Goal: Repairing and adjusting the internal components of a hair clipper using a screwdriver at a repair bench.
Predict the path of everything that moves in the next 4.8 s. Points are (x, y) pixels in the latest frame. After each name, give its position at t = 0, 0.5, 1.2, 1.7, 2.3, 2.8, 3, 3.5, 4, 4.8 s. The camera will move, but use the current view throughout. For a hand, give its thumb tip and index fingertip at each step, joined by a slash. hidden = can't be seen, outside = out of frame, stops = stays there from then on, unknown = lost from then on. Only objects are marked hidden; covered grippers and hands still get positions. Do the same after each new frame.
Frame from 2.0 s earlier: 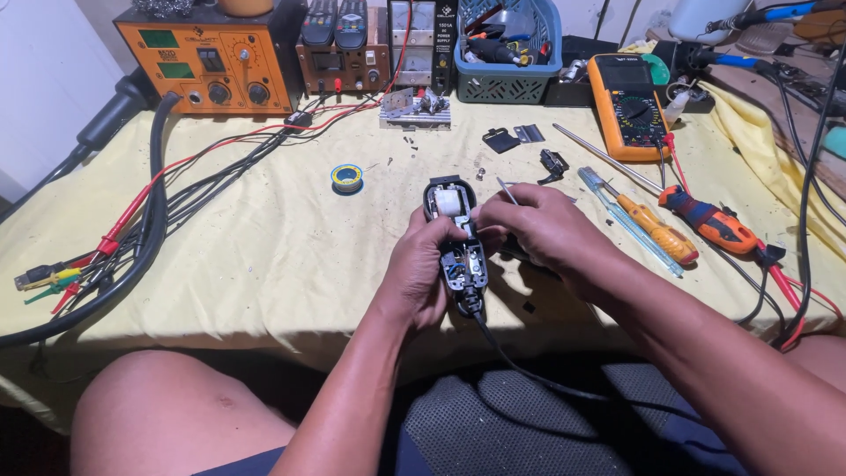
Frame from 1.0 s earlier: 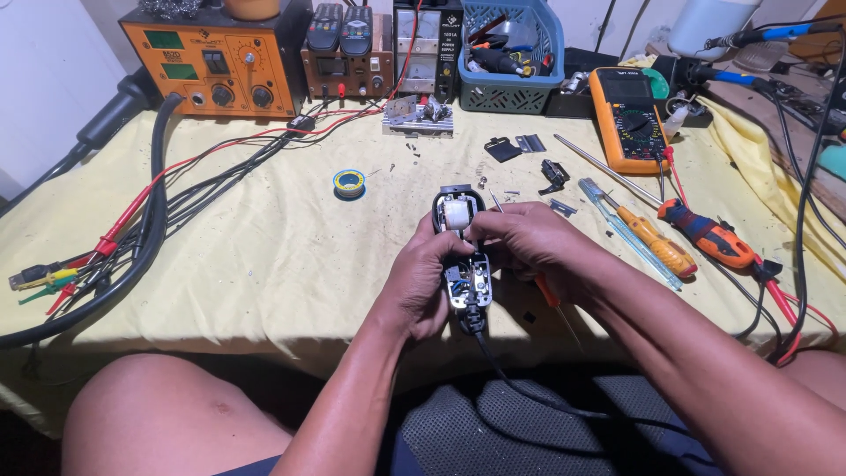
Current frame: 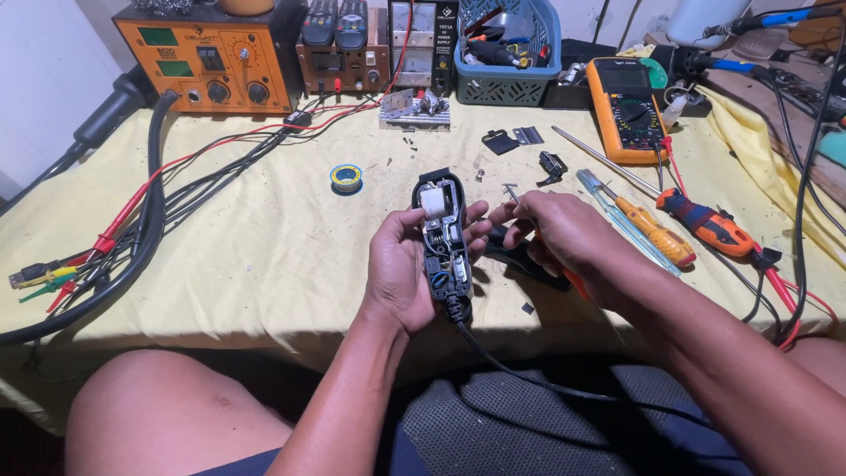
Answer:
slim orange-handled screwdriver: (560, 262) (562, 273) (563, 281) (571, 286) (576, 295) (576, 299) (577, 298) (575, 299) (576, 261) (599, 258)
left hand: (425, 211)/(448, 200) (422, 212)/(467, 203) (433, 221)/(465, 213) (449, 231)/(439, 193) (477, 255)/(430, 187) (479, 257)/(430, 180) (477, 256)/(430, 180) (477, 258)/(432, 181) (474, 258)/(429, 185) (467, 245)/(439, 184)
right hand: (514, 213)/(499, 225) (509, 226)/(495, 240) (510, 235)/(493, 251) (521, 239)/(499, 252) (522, 247)/(503, 258) (518, 254)/(500, 262) (517, 253)/(497, 262) (512, 255)/(491, 265) (560, 253)/(525, 227) (573, 244)/(556, 224)

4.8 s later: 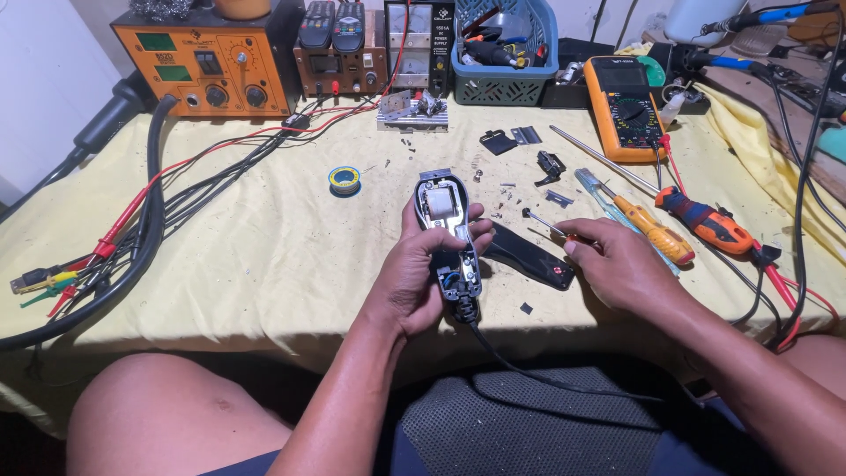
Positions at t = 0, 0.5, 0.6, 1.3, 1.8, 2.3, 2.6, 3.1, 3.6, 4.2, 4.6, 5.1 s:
left hand: (466, 245)/(437, 185) (452, 230)/(439, 180) (442, 208)/(438, 178) (429, 193)/(453, 204) (425, 192)/(457, 210) (423, 190)/(462, 210) (422, 190)/(463, 210) (422, 189)/(461, 206) (429, 196)/(443, 197) (425, 192)/(452, 202) (423, 191)/(459, 205) (427, 195)/(451, 199)

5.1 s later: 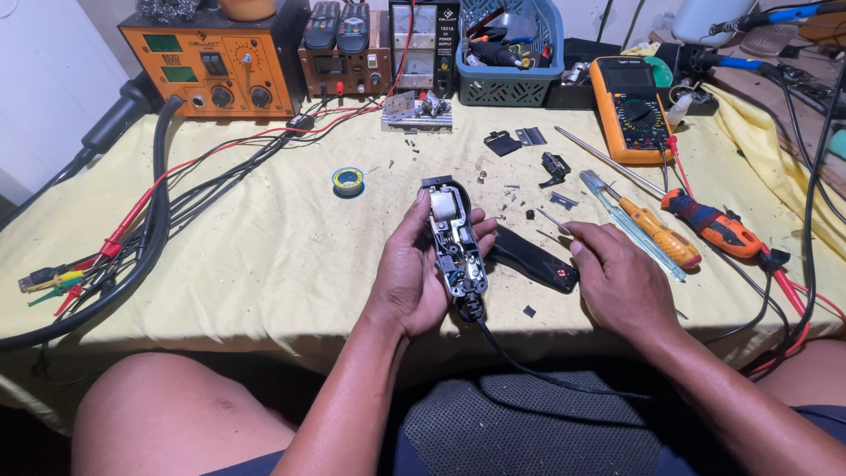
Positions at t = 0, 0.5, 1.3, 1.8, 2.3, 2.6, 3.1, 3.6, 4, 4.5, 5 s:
opened black hair clipper: (455, 245) (452, 244) (432, 245) (438, 249) (439, 248) (441, 250) (442, 252) (442, 252) (439, 248) (460, 226) (509, 225)
slim orange-handled screwdriver: (612, 262) (612, 262) (571, 236) (551, 247) (550, 246) (549, 249) (547, 245) (553, 239) (587, 247) (591, 255) (591, 255)
left hand: (432, 196)/(456, 200) (459, 241)/(439, 194) (392, 190)/(457, 207) (405, 190)/(467, 202) (410, 191)/(472, 206) (410, 190)/(471, 207) (414, 190)/(474, 209) (413, 190)/(473, 207) (408, 193)/(463, 208) (429, 175)/(477, 190) (541, 189)/(493, 181)
right hand: (583, 239)/(565, 224) (583, 240)/(565, 222) (542, 238)/(510, 220) (520, 245)/(493, 240) (506, 252)/(488, 249) (503, 254)/(485, 250) (502, 254)/(486, 250) (513, 243)/(492, 245) (559, 235)/(542, 223) (537, 193)/(514, 201) (514, 212)/(487, 218)

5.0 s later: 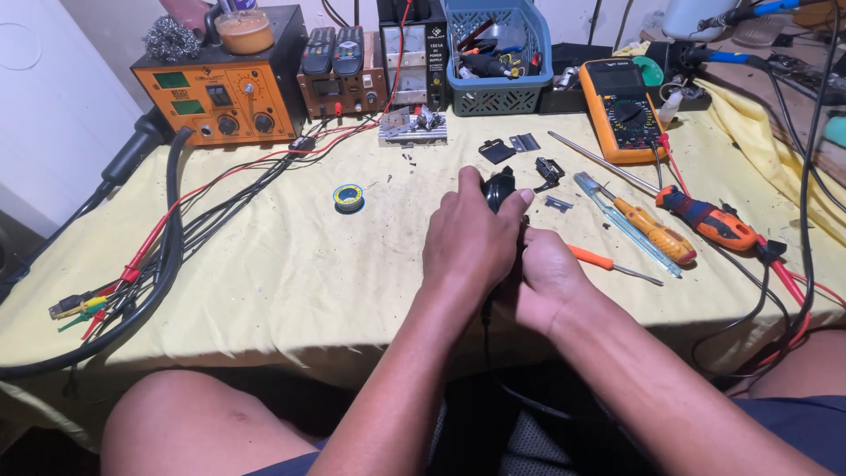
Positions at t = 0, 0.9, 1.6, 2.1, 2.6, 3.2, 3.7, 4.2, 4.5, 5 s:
opened black hair clipper: (500, 231) (430, 237) (444, 248) stops
small metal adjustment screw: hidden (474, 242) (501, 244) (496, 240) (491, 242) (493, 239) (501, 235) (491, 234) (465, 239) (463, 242)
left hand: (527, 195)/(482, 190) (402, 202)/(449, 199) (396, 210)/(441, 204) (400, 210)/(444, 205) (396, 215)/(448, 223) (395, 215)/(449, 224) (395, 216)/(456, 225) (395, 214)/(457, 227) (392, 208)/(463, 221) (396, 206)/(462, 221)
right hand: (507, 218)/(481, 225) (507, 240)/(485, 223) (510, 241)/(502, 229) (503, 244)/(498, 236) (498, 244)/(489, 238) (502, 242)/(493, 238) (508, 236)/(492, 227) (500, 239)/(490, 235) (465, 240)/(462, 232) (466, 244)/(463, 242)

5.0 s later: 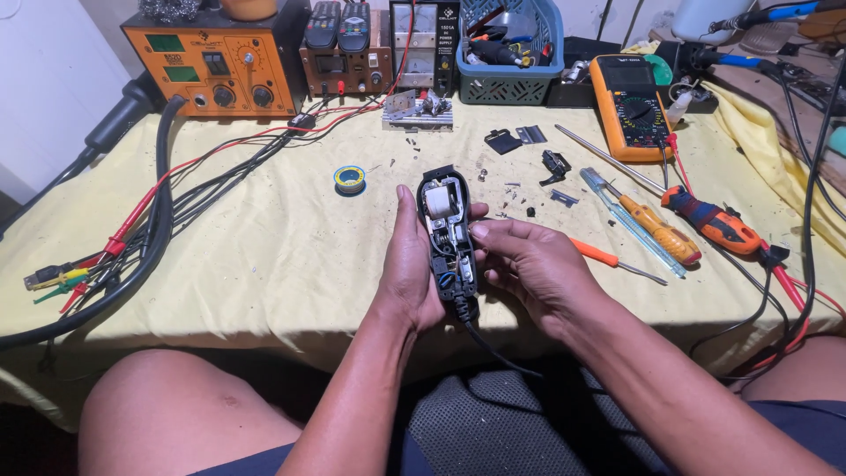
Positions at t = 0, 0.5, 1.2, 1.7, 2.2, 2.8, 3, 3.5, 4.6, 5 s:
small black knob cap: (530, 212) (530, 212) (530, 212) (530, 212) (530, 212) (530, 212) (530, 212) (530, 212) (497, 190) (466, 218)
left hand: (402, 191)/(468, 210) (398, 189)/(482, 208) (403, 194)/(475, 211) (405, 195)/(470, 211) (400, 194)/(464, 214) (390, 190)/(476, 210) (389, 191)/(474, 210) (383, 198)/(466, 207) (392, 186)/(461, 199) (391, 194)/(462, 205)
right hand: (472, 233)/(468, 231) (466, 235)/(469, 233) (469, 235)/(469, 236) (469, 232)/(470, 235) (471, 235)/(468, 236) (477, 233)/(462, 231) (474, 228)/(458, 229) (469, 223)/(451, 228) (503, 195)/(491, 182) (470, 221)/(454, 206)

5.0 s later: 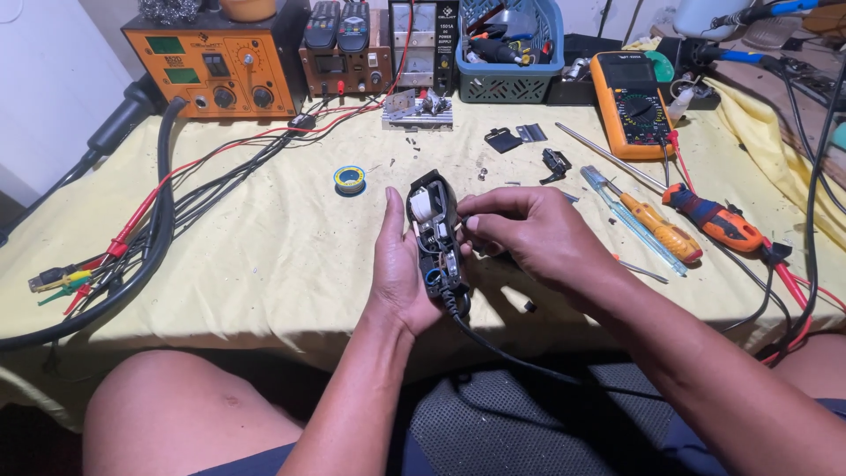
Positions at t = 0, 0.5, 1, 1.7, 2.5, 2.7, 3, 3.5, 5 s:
left hand: (391, 196)/(462, 206) (398, 192)/(471, 206) (402, 190)/(476, 209) (422, 192)/(475, 211) stops
right hand: (470, 223)/(453, 208) (457, 236)/(451, 218) (461, 235)/(459, 220) (470, 235)/(468, 237) (470, 230)/(467, 245) (472, 228)/(468, 242) (471, 226)/(472, 238) (471, 233)/(470, 241) (466, 230)/(465, 241)

